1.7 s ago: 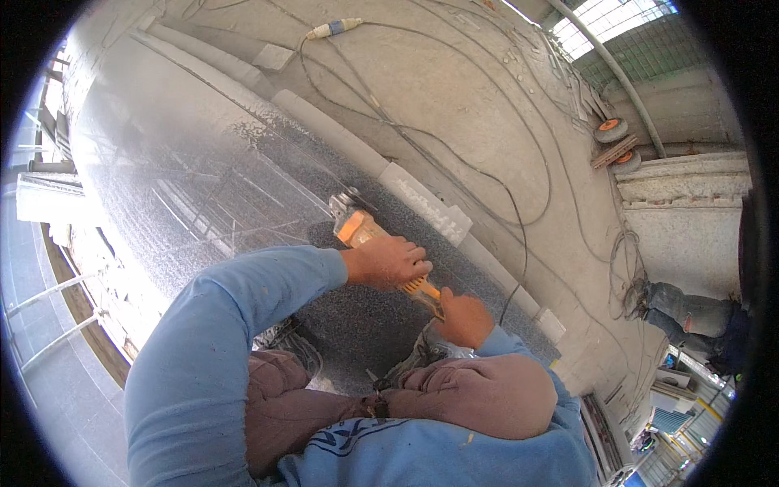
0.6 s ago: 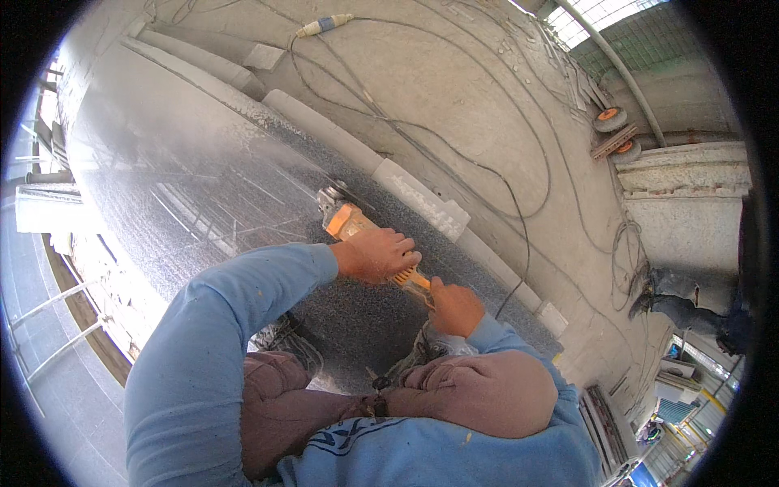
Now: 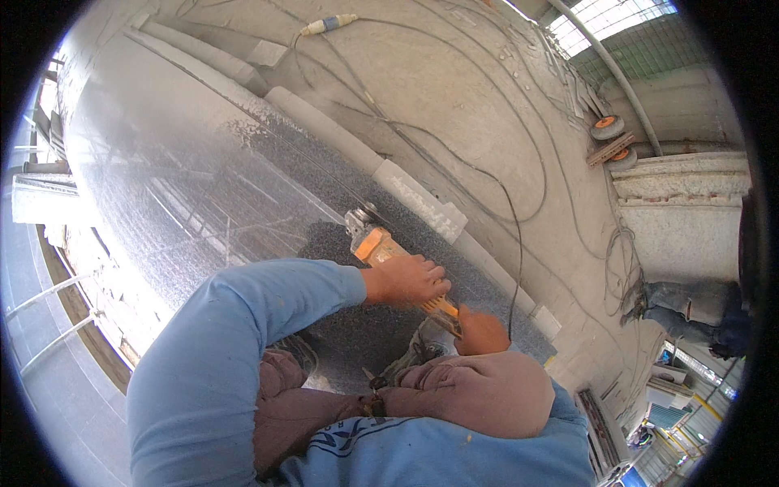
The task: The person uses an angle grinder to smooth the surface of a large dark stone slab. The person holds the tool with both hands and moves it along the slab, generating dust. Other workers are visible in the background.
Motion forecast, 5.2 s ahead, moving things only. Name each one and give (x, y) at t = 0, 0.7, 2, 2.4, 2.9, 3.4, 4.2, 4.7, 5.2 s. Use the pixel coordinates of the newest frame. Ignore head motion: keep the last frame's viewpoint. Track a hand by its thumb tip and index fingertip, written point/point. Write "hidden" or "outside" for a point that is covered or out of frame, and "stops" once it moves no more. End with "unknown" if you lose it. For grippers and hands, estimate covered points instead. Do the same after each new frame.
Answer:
orange angle grinder: (392, 259) (365, 238) (373, 241) (380, 244) (389, 256) (379, 244) (397, 254) (397, 238) (402, 252)
left hand: (420, 299)/(439, 285) (393, 279)/(417, 263) (401, 280)/(422, 265) (410, 283)/(430, 269) (420, 295)/(437, 283) (408, 284)/(428, 268) (429, 301)/(447, 282) (423, 275)/(441, 261) (431, 294)/(449, 277)
right hand: (459, 337)/(465, 321) (436, 315)/(441, 297) (443, 314)/(447, 294) (450, 322)/(455, 299) (458, 335)/(463, 314) (447, 321)/(452, 297) (468, 338)/(474, 314) (458, 313)/(465, 292) (468, 330)/(473, 309)

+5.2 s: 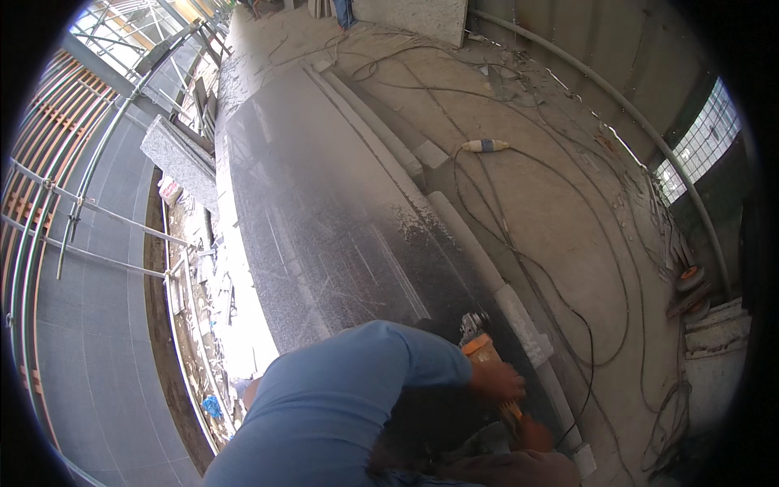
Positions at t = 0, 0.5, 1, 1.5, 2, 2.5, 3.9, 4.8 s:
orange angle grinder: (487, 362) (475, 329) (466, 311) (439, 248) (370, 162) (332, 113) (374, 199) (507, 277)
left hand: (497, 402)/(517, 392) (492, 372)/(504, 361) (476, 352)/(491, 342) (354, 255)/(336, 241) (341, 228)/(319, 224) (345, 233)/(323, 230) (341, 238)/(322, 232) (394, 336)/(390, 319)
right hand: (514, 442)/(525, 426) (497, 408)/(510, 391) (473, 380)/(478, 368) (443, 295)/(451, 287) (368, 189)/(376, 189) (329, 129)/(334, 131) (369, 236)/(381, 234) (498, 360)/(505, 346)

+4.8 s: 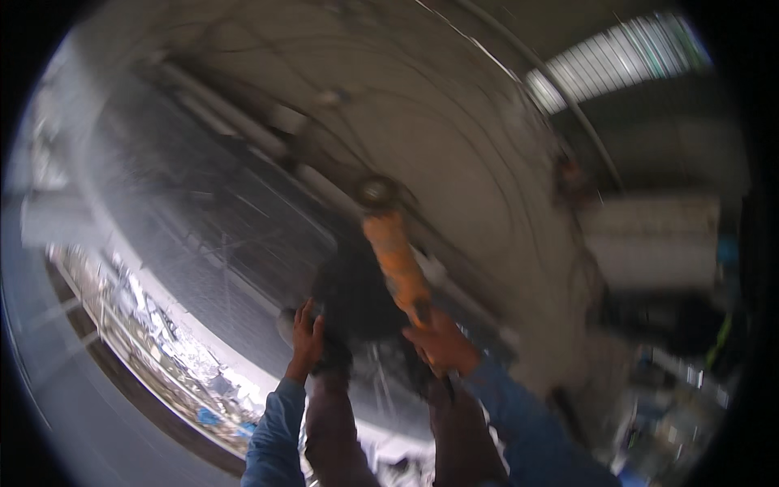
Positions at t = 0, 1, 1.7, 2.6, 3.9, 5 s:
orange angle grinder: (397, 263) (448, 401) outside (446, 386) (392, 313) (388, 296)
black power cord with plug: (456, 250) (456, 250) (588, 409) (493, 307) stops
left hand: (323, 315)/(312, 298) (433, 403)/(444, 393) outside/(397, 479) (465, 389)/(450, 379) (404, 307)/(391, 297) (394, 287)/(384, 280)
right hand: (408, 331)/(410, 313) (479, 479)/(462, 461) (606, 420)/(608, 416) (476, 432)/(482, 410) (435, 334)/(435, 325) (422, 330)/(424, 316)

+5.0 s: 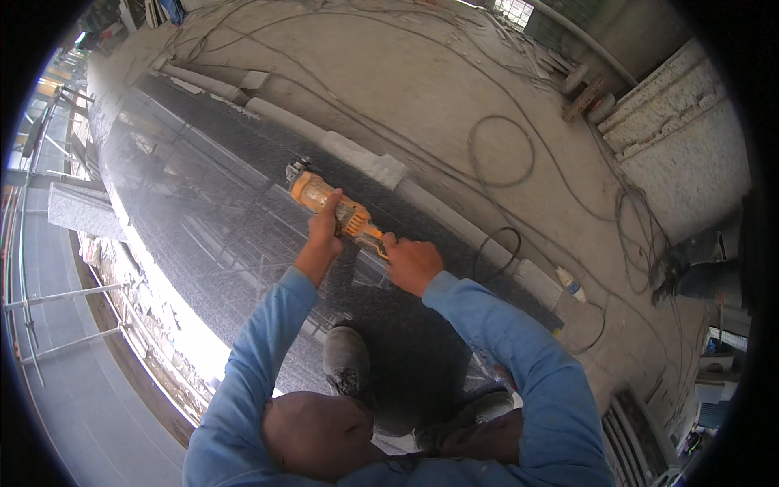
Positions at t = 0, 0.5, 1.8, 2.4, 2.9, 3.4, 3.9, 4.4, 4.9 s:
left hand: (340, 192)/(339, 198) (336, 190)/(339, 198) (343, 222)/(337, 192) (348, 230)/(348, 198) (343, 222)/(342, 192) (345, 226)/(345, 195) (360, 239)/(362, 208) (352, 234)/(355, 203) (342, 224)/(344, 194)
right hand: (391, 261)/(394, 240) (390, 255)/(390, 237) (377, 250)/(378, 238) (385, 258)/(386, 244) (377, 249)/(378, 237) (379, 252)/(379, 240) (398, 271)/(400, 256) (391, 262)/(392, 250) (376, 249)/(376, 239)

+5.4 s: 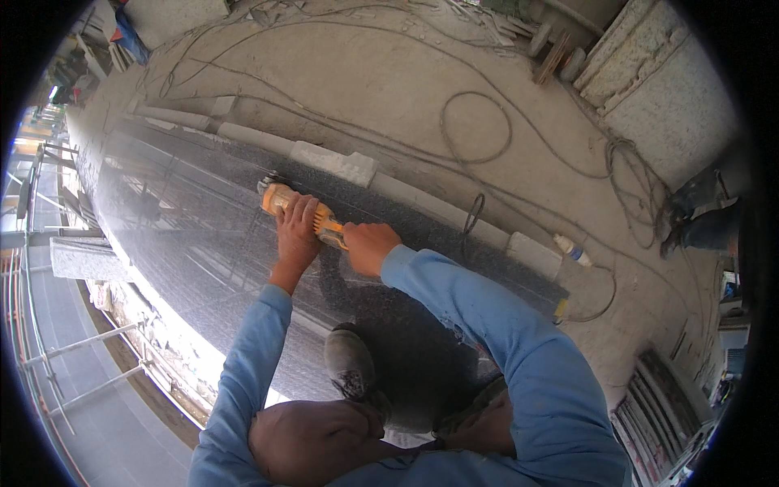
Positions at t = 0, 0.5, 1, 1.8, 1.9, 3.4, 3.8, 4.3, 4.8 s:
orange angle grinder: (299, 211) (322, 219) (318, 218) (299, 215) (300, 214) (308, 213) (301, 211) (328, 224) (326, 223)
left hand: (323, 229)/(318, 199) (346, 243)/(341, 210) (338, 241)/(337, 208) (321, 232)/(315, 202) (323, 232)/(317, 202) (331, 232)/(326, 202) (320, 229)/(316, 199) (348, 247)/(347, 214) (346, 246)/(347, 215)
right hand: (357, 252)/(357, 239) (386, 268)/(384, 253) (381, 263)/(379, 250) (355, 251)/(354, 241) (357, 251)/(356, 241) (368, 253)/(366, 242) (356, 249)/(356, 238) (393, 272)/(392, 258) (391, 268)/(390, 255)

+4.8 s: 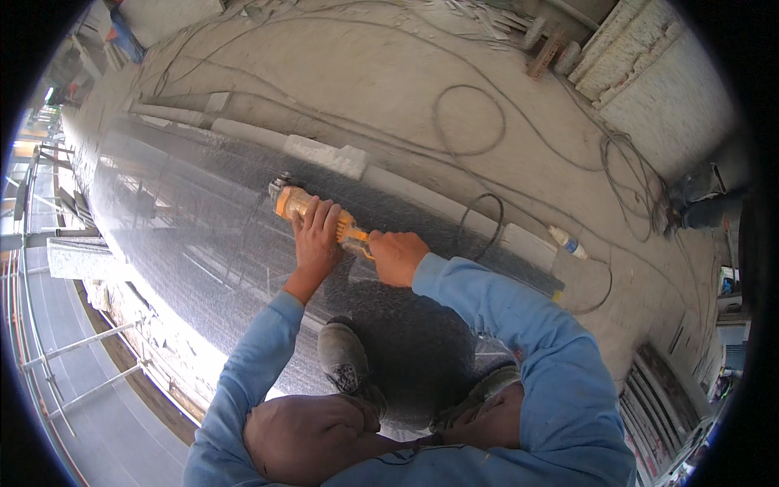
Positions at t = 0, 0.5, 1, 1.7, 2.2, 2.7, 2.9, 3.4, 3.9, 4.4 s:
orange angle grinder: (318, 215) (308, 210) (297, 204) (323, 218) (326, 219) (313, 213) (309, 210) (296, 206) (312, 215) (332, 222)
left hand: (338, 238)/(338, 207) (330, 232)/(328, 200) (317, 224)/(314, 192) (346, 241)/(343, 207) (348, 243)/(349, 210) (334, 232)/(333, 203) (331, 232)/(328, 201) (318, 224)/(316, 194) (335, 236)/(333, 203) (355, 246)/(355, 213)
right hand: (383, 259)/(382, 247) (372, 253)/(371, 241) (356, 242)/(352, 226) (388, 261)/(388, 240) (392, 261)/(393, 242) (375, 252)/(377, 237) (369, 247)/(372, 234) (352, 238)/(354, 229) (373, 254)/(375, 245) (396, 265)/(399, 255)

